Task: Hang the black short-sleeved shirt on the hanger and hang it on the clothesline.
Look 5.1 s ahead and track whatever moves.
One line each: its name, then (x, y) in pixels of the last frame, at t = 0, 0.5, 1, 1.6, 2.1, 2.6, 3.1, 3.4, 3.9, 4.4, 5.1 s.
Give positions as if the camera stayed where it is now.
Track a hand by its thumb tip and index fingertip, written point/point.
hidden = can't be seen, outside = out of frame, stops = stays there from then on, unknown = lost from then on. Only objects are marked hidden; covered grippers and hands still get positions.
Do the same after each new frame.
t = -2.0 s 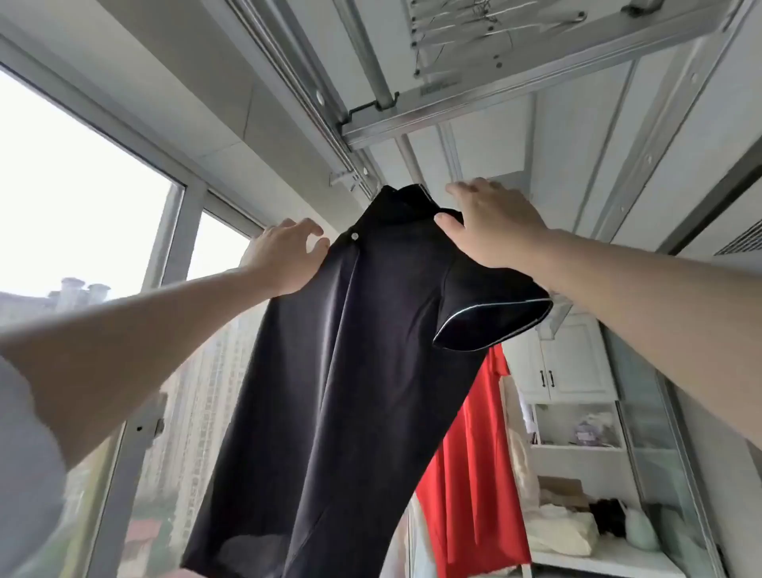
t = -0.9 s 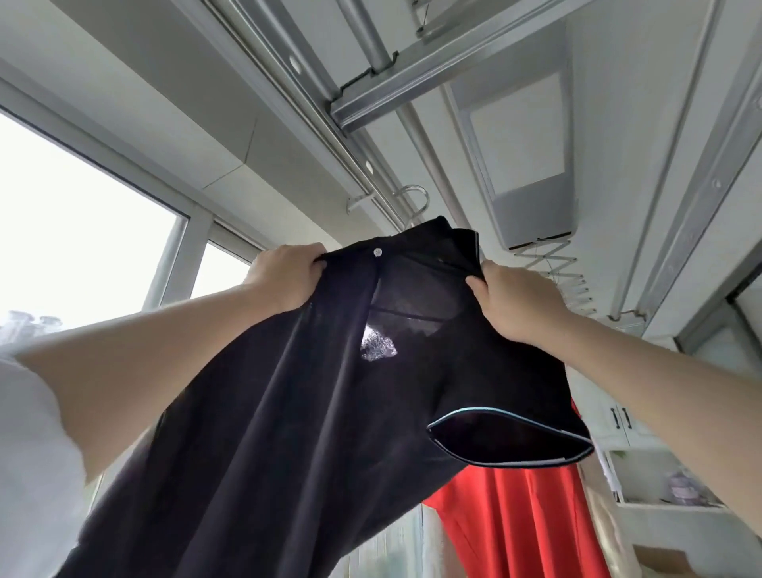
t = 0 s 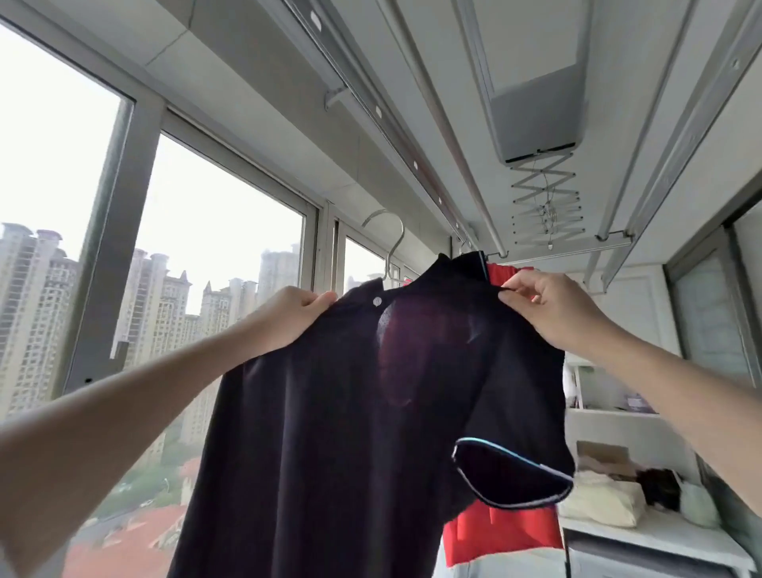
black polo shirt on a hanger: (351, 447) (360, 498) (417, 496) (405, 497) (417, 489) (476, 480) (467, 472) (485, 452) (461, 397) (441, 376) (444, 352)
left hand: (335, 293)/(308, 325) (337, 304)/(319, 339) (347, 348)/(332, 380) (347, 318)/(352, 320) (356, 310)/(364, 311) (347, 314)/(322, 333) (400, 296)/(411, 291) (412, 299)/(410, 293) (403, 278)/(409, 272) (410, 261)/(414, 246) (410, 249)/(412, 233)
right hand: (500, 294)/(500, 300) (450, 335)/(473, 357) (483, 317)/(500, 315) (505, 334)/(514, 341) (475, 330)/(490, 336) (532, 314)/(545, 319) (546, 326)/(544, 325) (550, 310)/(552, 318) (514, 286)/(526, 299) (496, 282)/(491, 278) (488, 261)/(495, 271)

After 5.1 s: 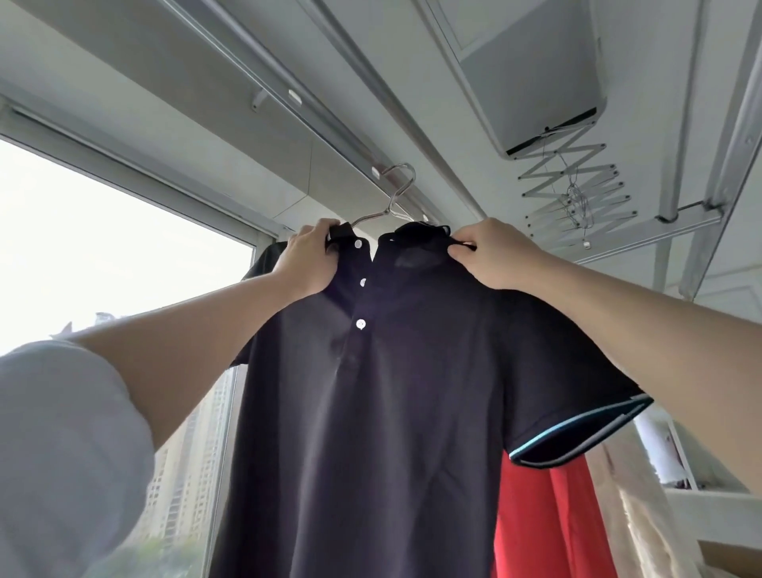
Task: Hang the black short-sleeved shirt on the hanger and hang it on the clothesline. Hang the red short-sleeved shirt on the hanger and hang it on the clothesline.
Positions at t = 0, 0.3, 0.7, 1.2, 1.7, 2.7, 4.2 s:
black polo shirt on a hanger: (375, 423) (348, 426) (361, 444) (361, 449) (356, 458) (406, 457) (407, 406)
red polo shirt on a hanger: (542, 518) (542, 518) (542, 518) (542, 518) (542, 518) (542, 518) (559, 455)
left hand: (330, 247)/(335, 224) (314, 252)/(321, 237) (316, 276)/(309, 235) (321, 235)/(337, 283) (311, 299)/(325, 309) (555, 263)/(523, 299) (501, 355)/(505, 313)
right hand: (453, 245)/(470, 262) (430, 251)/(437, 263) (444, 261)/(441, 243) (464, 250)/(486, 272) (432, 263)/(417, 255) (558, 254)/(542, 263) (595, 324)/(590, 325)

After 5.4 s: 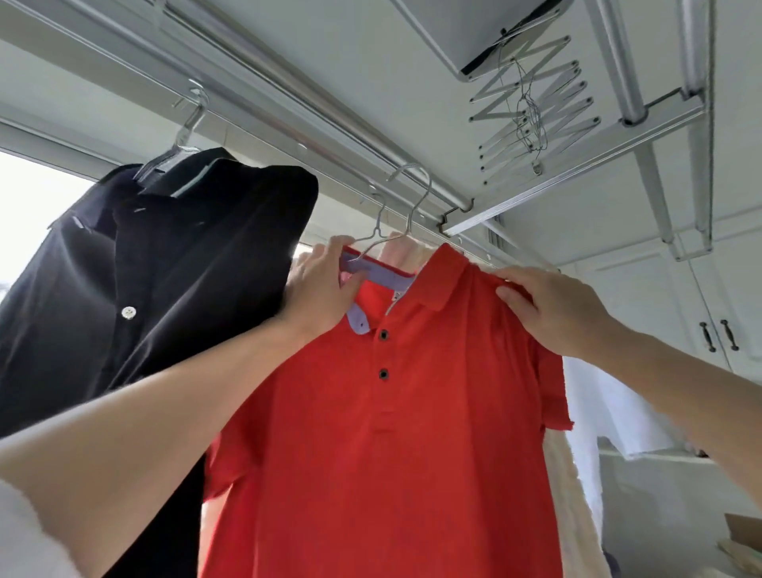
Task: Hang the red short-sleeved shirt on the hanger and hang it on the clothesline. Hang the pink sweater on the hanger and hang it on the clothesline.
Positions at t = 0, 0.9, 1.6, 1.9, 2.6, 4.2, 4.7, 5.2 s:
red polo shirt on a hanger: (387, 447) (413, 475) (358, 409) (332, 382) (306, 366) (326, 308) stops
fluffy pink sweater on a hanger: (571, 507) (571, 507) (571, 507) (571, 507) (571, 507) (484, 405) (427, 399) (404, 388)
left hand: (358, 271)/(351, 248) (339, 280)/(348, 276) (303, 246)/(307, 264) (310, 233)/(297, 207) (316, 235)/(304, 229) (439, 285)/(409, 298) unknown
right hand: (500, 289)/(483, 271) (480, 308)/(455, 293) (426, 272)/(424, 262) (403, 243)/(388, 228) (353, 228)/(352, 218) (523, 271)/(525, 259) (469, 261)/(478, 280) (450, 258)/(445, 259)

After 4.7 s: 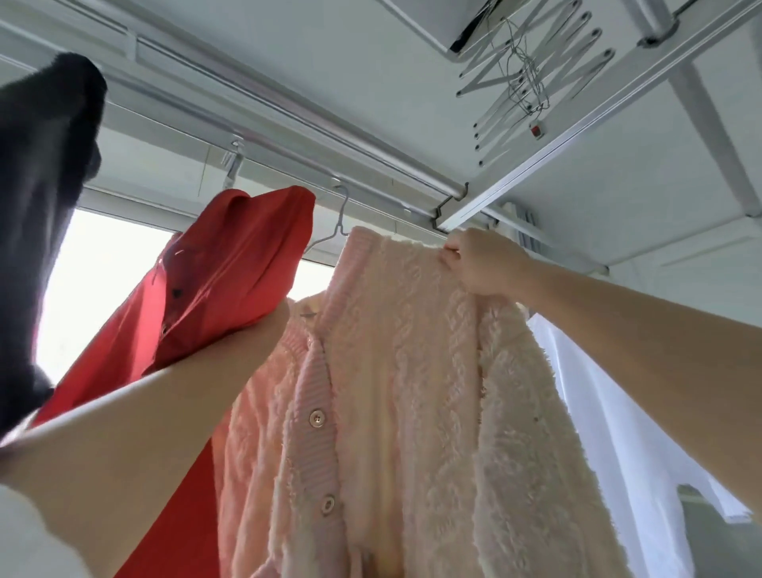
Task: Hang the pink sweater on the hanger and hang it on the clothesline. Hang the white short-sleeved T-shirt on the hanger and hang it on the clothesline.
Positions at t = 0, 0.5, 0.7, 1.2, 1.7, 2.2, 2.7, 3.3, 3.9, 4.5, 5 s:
fluffy pink sweater on a hanger: (393, 435) (374, 420) (381, 416) (378, 422) (380, 427) (379, 426) (375, 428) (361, 429) (372, 444) (428, 472) (519, 378)
right hand: (443, 251)/(455, 274) (421, 249)/(420, 253) (422, 240)/(411, 244) (429, 242)/(415, 242) (463, 265)/(464, 270) (416, 252)/(421, 241) (423, 247)/(426, 253) (419, 266)/(428, 265) (436, 274)/(454, 293) (495, 334)/(485, 317) (667, 324)/(672, 338)

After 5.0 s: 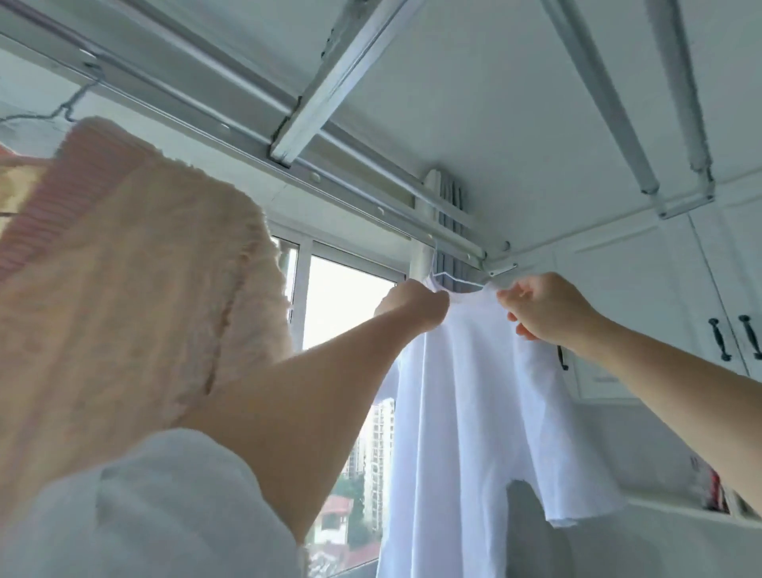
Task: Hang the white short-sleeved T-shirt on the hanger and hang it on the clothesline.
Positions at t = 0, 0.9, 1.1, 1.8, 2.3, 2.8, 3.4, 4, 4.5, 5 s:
white T-shirt on a hanger: (464, 435) (475, 388) (479, 390) (488, 419) (465, 440) (428, 501) (352, 474) (308, 406) (263, 367) (224, 367)
left hand: (436, 294)/(424, 310) (432, 281)/(430, 272) (439, 268)/(441, 267) (438, 271)/(436, 273) (407, 288)/(404, 294) (317, 322)/(315, 331) (307, 260)/(315, 267) (248, 213)/(257, 218) (271, 170)/(240, 153) (261, 188)/(258, 171)
right hand: (498, 290)/(504, 308) (498, 289)/(503, 296) (509, 291)/(516, 299) (507, 309)/(508, 324) (487, 307)/(485, 322) (459, 309)/(459, 329) (380, 267)/(384, 283) (382, 201)/(405, 230) (335, 168)/(338, 173) (309, 195)/(306, 191)

